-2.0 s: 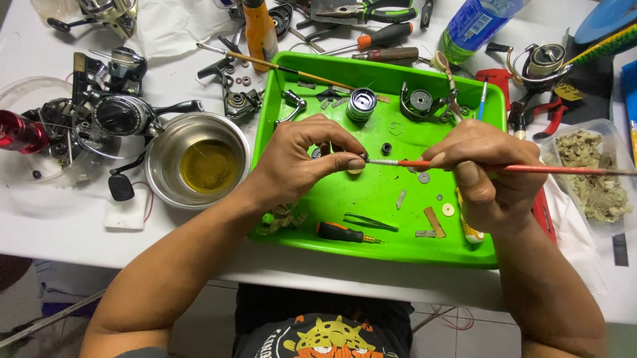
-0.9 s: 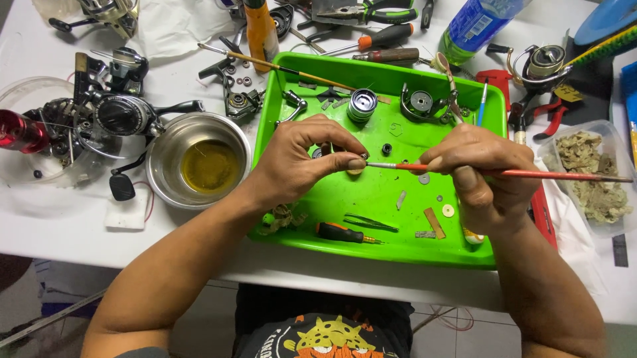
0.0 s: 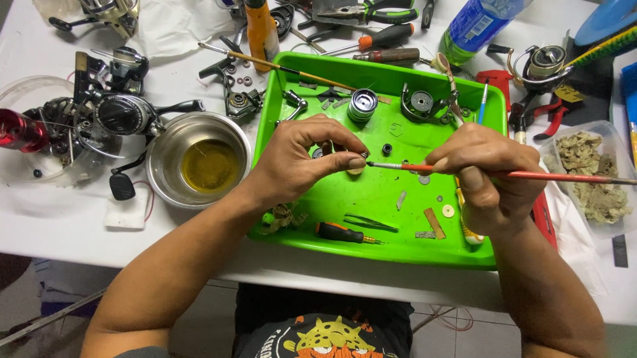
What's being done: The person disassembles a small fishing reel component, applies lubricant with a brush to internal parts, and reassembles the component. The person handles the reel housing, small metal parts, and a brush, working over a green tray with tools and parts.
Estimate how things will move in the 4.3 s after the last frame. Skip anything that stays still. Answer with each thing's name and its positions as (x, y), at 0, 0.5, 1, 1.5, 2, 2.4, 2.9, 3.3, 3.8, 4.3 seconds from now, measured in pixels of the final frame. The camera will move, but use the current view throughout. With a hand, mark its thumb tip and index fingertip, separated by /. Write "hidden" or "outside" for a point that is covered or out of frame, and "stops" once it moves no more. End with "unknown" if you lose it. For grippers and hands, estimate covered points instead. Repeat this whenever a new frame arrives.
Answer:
red-handled paintbrush: (500, 174) (433, 162) (422, 179) (424, 177) (418, 178) (421, 178) (421, 175) (445, 161) (420, 149) (412, 152)
small metal bearing: (365, 155) (373, 170) (378, 175) (379, 173) (379, 173) (380, 173) (379, 171) (361, 146) (345, 130) (346, 132)
left hand: (362, 161)/(362, 153) (375, 181)/(371, 164) (378, 180)/(376, 165) (377, 180)/(374, 167) (378, 178)/(374, 167) (378, 180)/(376, 167) (376, 178)/(375, 165) (357, 151)/(357, 145) (344, 136)/(344, 123) (346, 137)/(345, 127)
right hand: (461, 168)/(440, 168) (408, 159)/(393, 150) (379, 177)/(383, 170) (382, 175)/(388, 169) (380, 177)/(387, 166) (383, 173)/(390, 167) (380, 173)/(386, 168) (414, 154)/(395, 140) (394, 150)/(385, 150) (388, 152)/(379, 153)

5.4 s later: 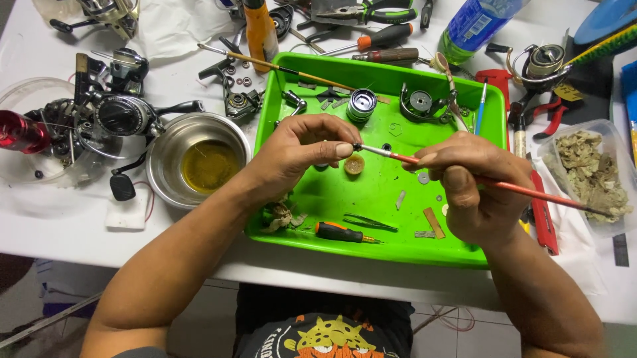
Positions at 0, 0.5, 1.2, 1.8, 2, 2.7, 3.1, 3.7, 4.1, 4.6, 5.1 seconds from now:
red-handled paintbrush: (483, 179) (486, 185) (484, 194) (504, 176) (503, 178) (502, 175) (500, 173) (501, 176) (496, 200) (494, 226) (500, 159)
small metal bearing: (356, 146) (359, 147) (358, 152) (368, 165) (368, 169) (368, 170) (370, 171) (371, 172) (367, 161) (367, 159) (371, 170)
left hand: (349, 149)/(354, 147) (348, 153)/(354, 146) (351, 154)/(355, 151) (366, 170)/(363, 161) (368, 169)/(362, 164) (367, 166)/(359, 164) (368, 165)/(360, 165) (369, 165)/(359, 167) (364, 165)/(360, 161) (362, 161)/(363, 157) (371, 174)/(361, 168)
right hand: (454, 169)/(427, 162) (457, 170)/(431, 164) (446, 176)/(422, 176) (481, 159)/(455, 165) (477, 162)/(452, 166) (472, 159)/(445, 167) (471, 154)/(441, 165) (474, 156)/(445, 170) (476, 184)/(448, 186) (458, 205)/(439, 195) (482, 143)/(460, 163)

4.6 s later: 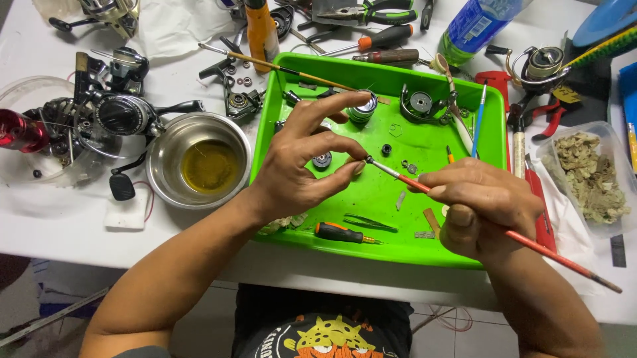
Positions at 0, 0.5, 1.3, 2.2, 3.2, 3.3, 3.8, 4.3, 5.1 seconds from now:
red-handled paintbrush: (494, 226) (500, 160) (469, 137) (499, 169) (502, 188) (502, 187) (531, 148) (446, 156) (415, 181)
small metal bearing: (368, 159) (372, 170) (371, 174) (367, 166) (368, 166) (368, 166) (363, 154) (360, 145) (342, 126)
left hand: (363, 161)/(364, 157) (372, 174)/(362, 168) (369, 179)/(371, 172) (367, 171)/(368, 164) (366, 168)/(369, 164) (365, 168)/(368, 164) (358, 157)/(360, 153) (358, 149)/(356, 144) (339, 131)/(336, 126)
right hand: (459, 205)/(440, 195) (483, 144)/(461, 163) (464, 130)/(452, 142) (488, 159)/(465, 164) (478, 169)/(454, 176) (487, 171)/(461, 180) (489, 133)/(480, 127) (445, 176)/(432, 158) (399, 176)/(405, 171)

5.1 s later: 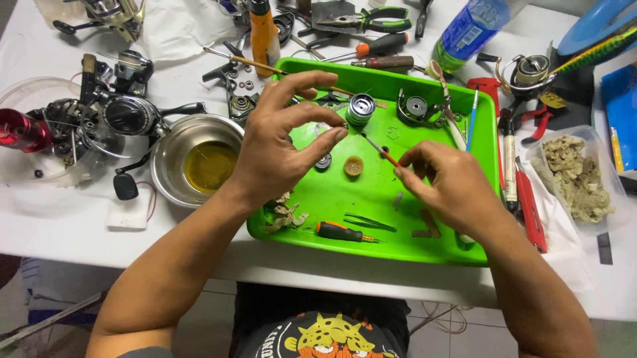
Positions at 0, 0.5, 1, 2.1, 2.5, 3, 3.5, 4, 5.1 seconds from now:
red-handled paintbrush: (413, 179) (406, 198) (406, 197) (400, 196) stops
small metal bearing: (345, 125) (353, 137) (355, 142) (360, 154) (364, 155) (365, 154) (365, 154) (365, 157) hidden
small black cylindrical housing: (384, 150) (384, 150) (384, 150) (381, 151) (377, 154) (373, 152) (371, 156) (370, 158) (365, 163)
left hand: (343, 130)/(340, 126) (351, 142)/(349, 135) (353, 148)/(351, 140) (358, 159)/(358, 148) (362, 160)/(361, 151) (364, 157)/(360, 147) (364, 158)/(361, 148) (365, 159)/(359, 153) (362, 166)/(355, 162)
right hand: (397, 176)/(402, 171) (394, 198)/(403, 188) (394, 199)/(405, 178) (382, 161)/(381, 149) (375, 166)/(376, 150) (368, 158)/(373, 146) (365, 163)/(373, 153) (365, 165)/(370, 154) (365, 166)/(367, 159)

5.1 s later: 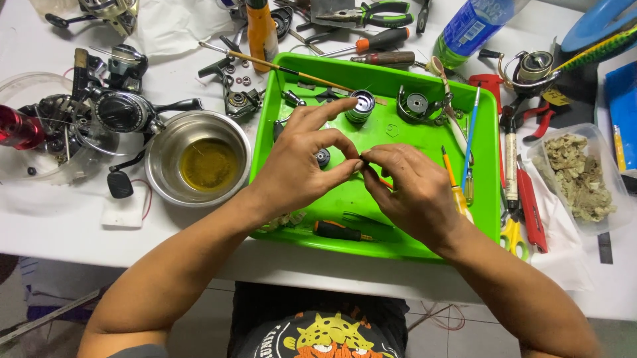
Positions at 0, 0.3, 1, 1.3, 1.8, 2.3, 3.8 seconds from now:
crumpled stained tissue: (285, 221) (285, 221) (285, 221) (285, 221) (285, 221) (285, 221) (341, 171)
left hand: (360, 164)/(354, 161) (359, 163)/(352, 161) (358, 165)/(360, 133) (359, 169)/(360, 136) (360, 170)/(360, 137) (359, 172)/(359, 135) (314, 156)/(314, 152)
right hand: (363, 165)/(366, 157) (362, 164)/(367, 157) (366, 168)/(369, 155) (372, 170)/(373, 154) (377, 168)/(380, 159) (370, 177)/(377, 153) (331, 186)/(334, 157)

